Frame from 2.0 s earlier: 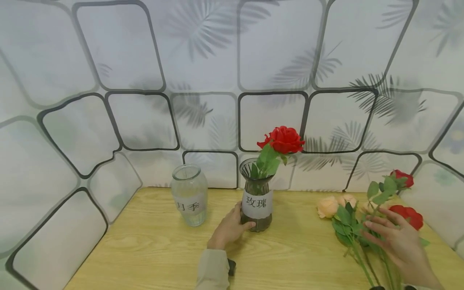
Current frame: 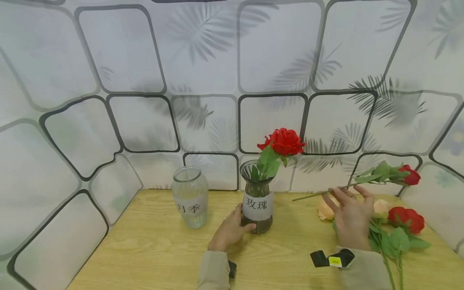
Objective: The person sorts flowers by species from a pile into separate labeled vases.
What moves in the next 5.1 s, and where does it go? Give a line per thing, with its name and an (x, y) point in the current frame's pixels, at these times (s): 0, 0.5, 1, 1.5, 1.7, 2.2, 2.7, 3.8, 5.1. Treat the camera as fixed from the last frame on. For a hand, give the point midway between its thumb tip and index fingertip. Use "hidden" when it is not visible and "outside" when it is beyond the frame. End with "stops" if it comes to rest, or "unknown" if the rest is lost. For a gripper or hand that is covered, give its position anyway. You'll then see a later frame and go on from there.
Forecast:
dark red rose: (407, 175) (408, 172) (391, 159) (389, 146) (379, 139) (344, 114) (343, 120) (312, 136) (312, 136)
right hand: (345, 185) (338, 179) (331, 168) (323, 163) (316, 161) (286, 157) (282, 163) (277, 166) (319, 198)

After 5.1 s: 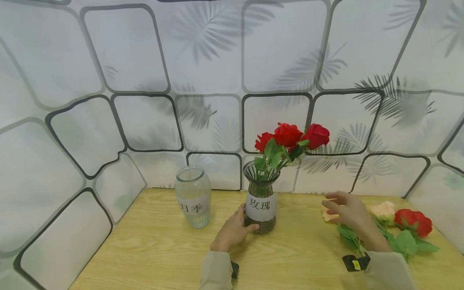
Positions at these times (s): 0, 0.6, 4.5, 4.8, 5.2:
bright red rose: (413, 222) (413, 222) (413, 222) (408, 209) (410, 205)
right hand: (324, 199) (354, 208) unknown

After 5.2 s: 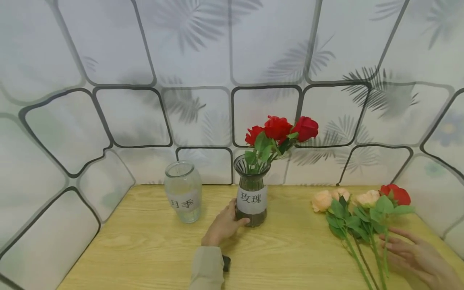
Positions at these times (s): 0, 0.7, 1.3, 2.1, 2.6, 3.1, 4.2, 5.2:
bright red rose: (395, 196) (418, 177) (418, 170) (405, 155) (391, 157) (381, 148) (387, 146) (360, 112)
right hand: (389, 235) (389, 214) (377, 205) (357, 188) (339, 183) (323, 176) (320, 162) (282, 154)

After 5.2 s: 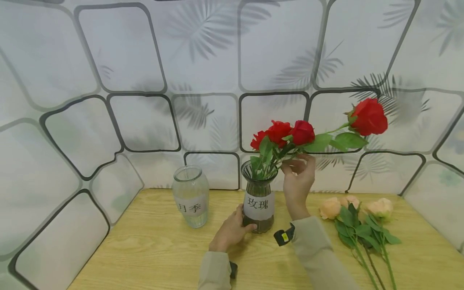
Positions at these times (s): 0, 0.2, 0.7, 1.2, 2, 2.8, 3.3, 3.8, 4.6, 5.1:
bright red rose: (369, 118) (338, 106) (330, 116) (341, 118) (314, 128) stops
right hand: (289, 159) (283, 160) (273, 164) (284, 159) (283, 170) (321, 191) (351, 205) (373, 212) (382, 220) unknown

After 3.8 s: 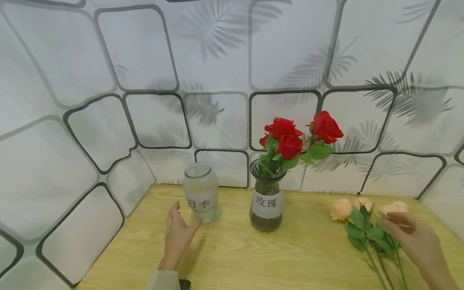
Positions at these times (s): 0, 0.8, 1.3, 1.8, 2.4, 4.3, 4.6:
left hand: (189, 210) (198, 210) stops
right hand: (385, 215) (395, 224) unknown

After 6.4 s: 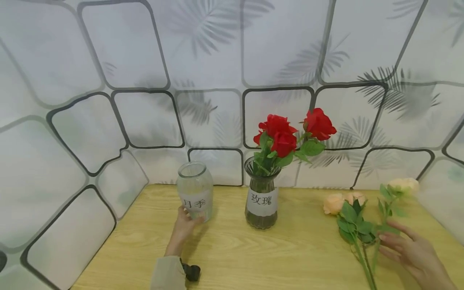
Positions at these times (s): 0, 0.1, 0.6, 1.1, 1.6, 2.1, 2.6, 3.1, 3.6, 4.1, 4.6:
pale cream rose: (403, 187) (412, 187) (428, 188) (427, 186) (427, 179) (412, 174) (400, 166) (396, 163) (381, 168) (370, 172) (357, 176)
right hand: (384, 225) (383, 221) (383, 213) (377, 207) (369, 199) (353, 190) (347, 185) (332, 179) (319, 182) (302, 182) (282, 181)

